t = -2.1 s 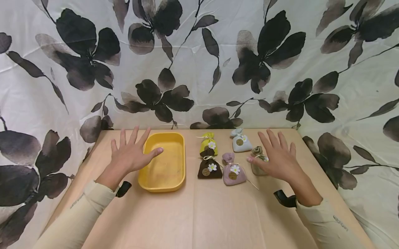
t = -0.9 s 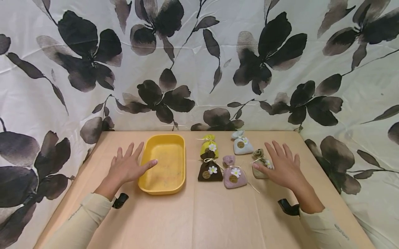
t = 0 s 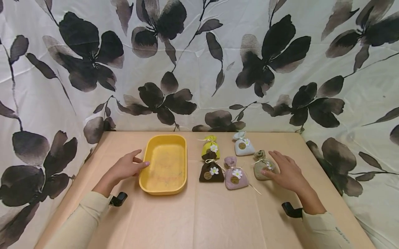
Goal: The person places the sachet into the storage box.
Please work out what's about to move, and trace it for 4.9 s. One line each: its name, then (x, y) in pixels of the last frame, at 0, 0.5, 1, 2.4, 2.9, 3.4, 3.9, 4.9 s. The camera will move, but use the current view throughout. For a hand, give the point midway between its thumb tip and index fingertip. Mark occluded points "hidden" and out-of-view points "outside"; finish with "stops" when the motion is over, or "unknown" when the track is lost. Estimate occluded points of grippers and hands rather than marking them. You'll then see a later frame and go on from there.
gray-green sachet: (262, 169) (262, 169) (264, 169) (266, 168) (264, 165) (259, 160) (254, 154) (240, 152)
left hand: (149, 157) (149, 164) (150, 168) (150, 168) (150, 168) (149, 165) stops
right hand: (270, 162) (272, 164) (270, 168) (272, 166) (270, 163) (265, 158) (260, 153) (247, 150)

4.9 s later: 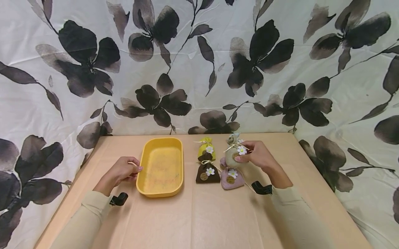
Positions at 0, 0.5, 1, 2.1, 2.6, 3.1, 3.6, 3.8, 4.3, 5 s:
gray-green sachet: (234, 156) (226, 153) (218, 152) (203, 149) (198, 148) (192, 147) (186, 145) (183, 144) (175, 142) (163, 141)
right hand: (241, 154) (233, 151) (225, 150) (208, 148) (202, 146) (196, 145) (190, 143) (188, 142) (180, 139) (168, 139)

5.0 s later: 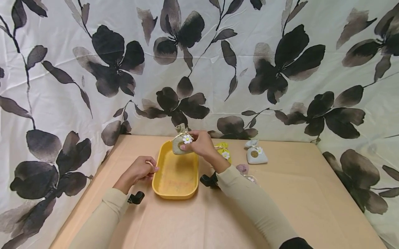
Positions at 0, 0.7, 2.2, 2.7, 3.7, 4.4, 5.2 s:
gray-green sachet: (181, 143) (174, 141) (172, 143) (172, 146) (172, 151) stops
right hand: (186, 142) (180, 139) (177, 141) (178, 144) (180, 146) (206, 137) (246, 136)

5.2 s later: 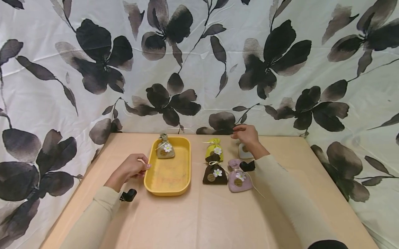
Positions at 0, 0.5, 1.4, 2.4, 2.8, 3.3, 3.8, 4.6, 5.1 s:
pale blue sachet: (246, 151) (246, 151) (247, 149) (247, 145) (243, 142) (238, 140) (230, 137) (214, 136) (208, 135)
right hand: (238, 132) (256, 140) (253, 148) (253, 142) (250, 139) (244, 138) (235, 136) (221, 135) (213, 134)

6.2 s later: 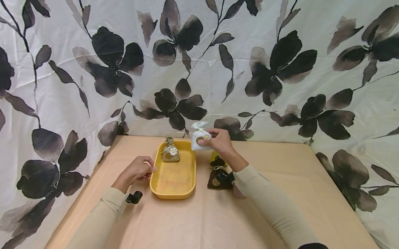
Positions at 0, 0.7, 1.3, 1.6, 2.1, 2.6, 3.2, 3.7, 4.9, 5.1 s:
pale blue sachet: (201, 139) (193, 138) (189, 139) (187, 140) (186, 142) (186, 143) (184, 146) (182, 147) (185, 153) (185, 154)
right hand: (206, 137) (198, 136) (193, 138) (193, 139) (192, 140) (192, 141) (190, 144) (189, 146) (194, 148) (198, 145)

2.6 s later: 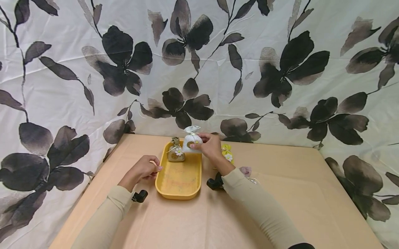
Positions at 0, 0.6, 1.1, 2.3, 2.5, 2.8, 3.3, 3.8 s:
pale blue sachet: (192, 142) (191, 145) (189, 147) (191, 153) stops
right hand: (198, 141) (197, 144) (195, 146) (200, 147) (205, 145) (215, 145) (239, 151) (255, 168)

